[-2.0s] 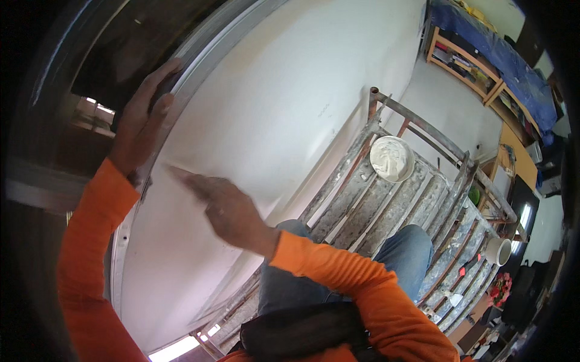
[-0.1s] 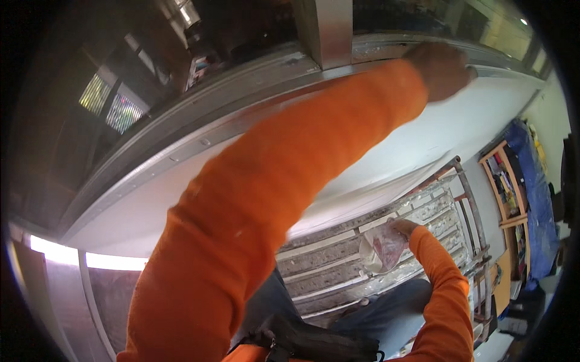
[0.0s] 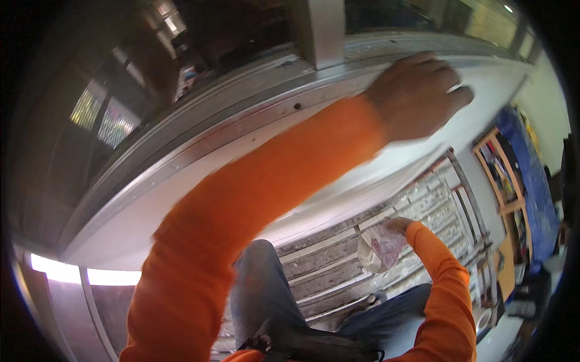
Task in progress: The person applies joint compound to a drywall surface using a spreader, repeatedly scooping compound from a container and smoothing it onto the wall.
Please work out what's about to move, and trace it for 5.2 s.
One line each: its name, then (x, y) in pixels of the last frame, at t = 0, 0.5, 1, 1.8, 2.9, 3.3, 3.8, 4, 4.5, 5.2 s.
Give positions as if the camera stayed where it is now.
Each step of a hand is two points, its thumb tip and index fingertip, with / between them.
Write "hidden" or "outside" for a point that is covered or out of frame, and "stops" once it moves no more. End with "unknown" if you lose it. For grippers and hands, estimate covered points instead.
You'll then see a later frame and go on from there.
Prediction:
red plastic spreader: (386, 243) (377, 246) (438, 247) (377, 246) (362, 270) (384, 204) (432, 98) (411, 86) (453, 88) (444, 107)
left hand: (434, 106)/(449, 93) (174, 124)/(188, 90) (209, 137)/(212, 91) (211, 126)/(220, 91) (168, 118)/(179, 88) (161, 126)/(174, 83) (171, 142)/(171, 83) (180, 139)/(180, 83) (165, 139)/(167, 87) (151, 127)/(155, 85)
right hand: (385, 223)/(382, 226) (390, 227)/(388, 230) (456, 239)/(452, 240) (385, 255)/(383, 250) (375, 261)/(370, 253) (391, 206)/(392, 196) (425, 85)/(441, 80) (395, 74)/(413, 65) (441, 93)/(441, 81) (460, 101)/(464, 89)

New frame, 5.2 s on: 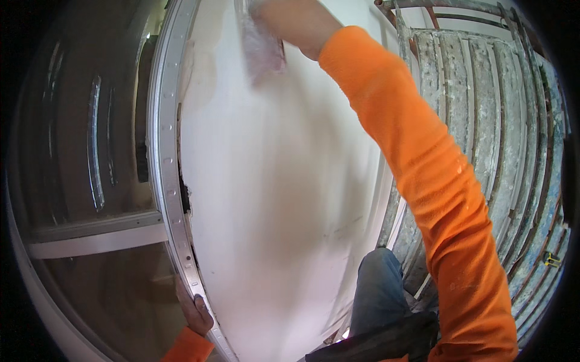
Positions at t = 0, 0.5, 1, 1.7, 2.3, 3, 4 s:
red plastic spreader: (263, 47) (206, 40) (225, 163) (224, 84) (225, 86) (213, 14) (228, 59)
right hand: (251, 23)/(236, 11) (226, 50)/(205, 42) (221, 173)/(198, 160) (217, 112)/(196, 93) (208, 114)/(194, 83) (229, 20)/(217, 13) (240, 64)/(230, 61)

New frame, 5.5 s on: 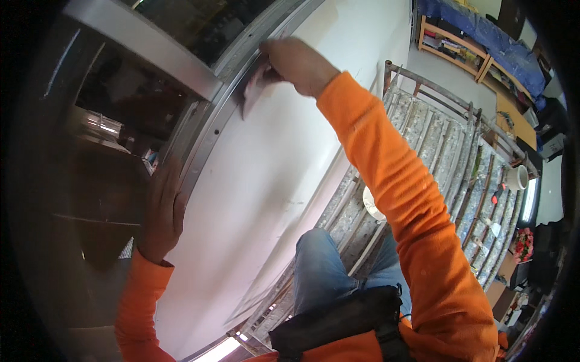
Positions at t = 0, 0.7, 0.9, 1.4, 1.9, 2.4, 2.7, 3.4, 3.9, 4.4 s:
red plastic spreader: (255, 86) (327, 50) (318, 43) (274, 113) (283, 77) (318, 55) (278, 100) (271, 110) (315, 43) (313, 63)
left hand: (181, 193)/(178, 161) (175, 193)/(169, 161) (167, 201)/(155, 171) (169, 202)/(149, 169) (168, 201)/(151, 169) (173, 199)/(155, 165) (165, 204)/(149, 171) (161, 207)/(143, 176) (166, 206)/(144, 172) (164, 206)/(141, 171)
right hand: (267, 59)/(269, 61) (330, 66)/(327, 52) (323, 54)/(325, 30) (263, 134)/(262, 103) (263, 98)/(273, 65) (301, 64)/(310, 40) (269, 121)/(267, 93) (258, 131)/(261, 97) (297, 49)/(306, 29) (295, 76)/(306, 48)

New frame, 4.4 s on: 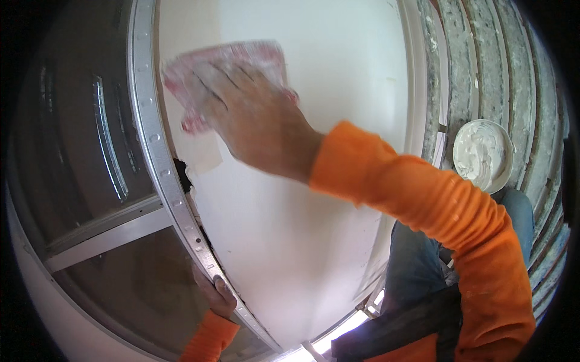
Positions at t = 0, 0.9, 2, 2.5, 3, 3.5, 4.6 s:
red plastic spreader: (225, 80) (196, 3) (241, 198) (297, 207) (226, 179) (362, 152) (479, 161)
left hand: (219, 280)/(196, 261) (222, 281)/(202, 260) (226, 275)/(207, 259) (226, 266)/(206, 249) (220, 260)/(201, 252) (220, 262)/(206, 250) (465, 163)/(475, 158)
right hand: (219, 123)/(191, 86) (205, 10)/outside (256, 225)/(225, 206) (312, 190)/(305, 188) (221, 176)/(209, 165) (414, 147)/(385, 128) (481, 166)/(486, 161)

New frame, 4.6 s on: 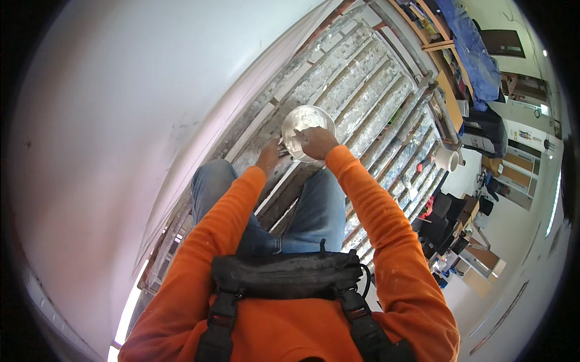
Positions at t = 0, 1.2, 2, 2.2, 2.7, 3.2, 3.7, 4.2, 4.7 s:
red plastic spreader: (299, 136) (276, 124) hidden hidden outside outside outside (133, 89) outside
left hand: (278, 135)/(284, 137) (167, 167)/(170, 151) unknown
right hand: (302, 140)/(304, 139) (296, 120)/(287, 106) unknown

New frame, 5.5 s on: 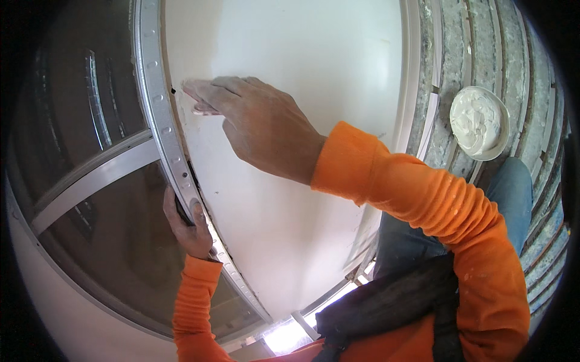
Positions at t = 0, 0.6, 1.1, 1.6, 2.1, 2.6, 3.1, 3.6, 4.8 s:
red plastic spreader: (204, 95) (232, 118) (226, 111) (239, 61) (228, 52) (218, 9) (268, 184) outside (243, 37)
right hand: (234, 118)/(199, 91) (229, 158)/(200, 142) (262, 127)/(232, 112) (251, 104)/(215, 89) (240, 98)/(207, 82) (221, 37)/(195, 16) (279, 201)/(245, 190) outside (269, 64)/(239, 34)

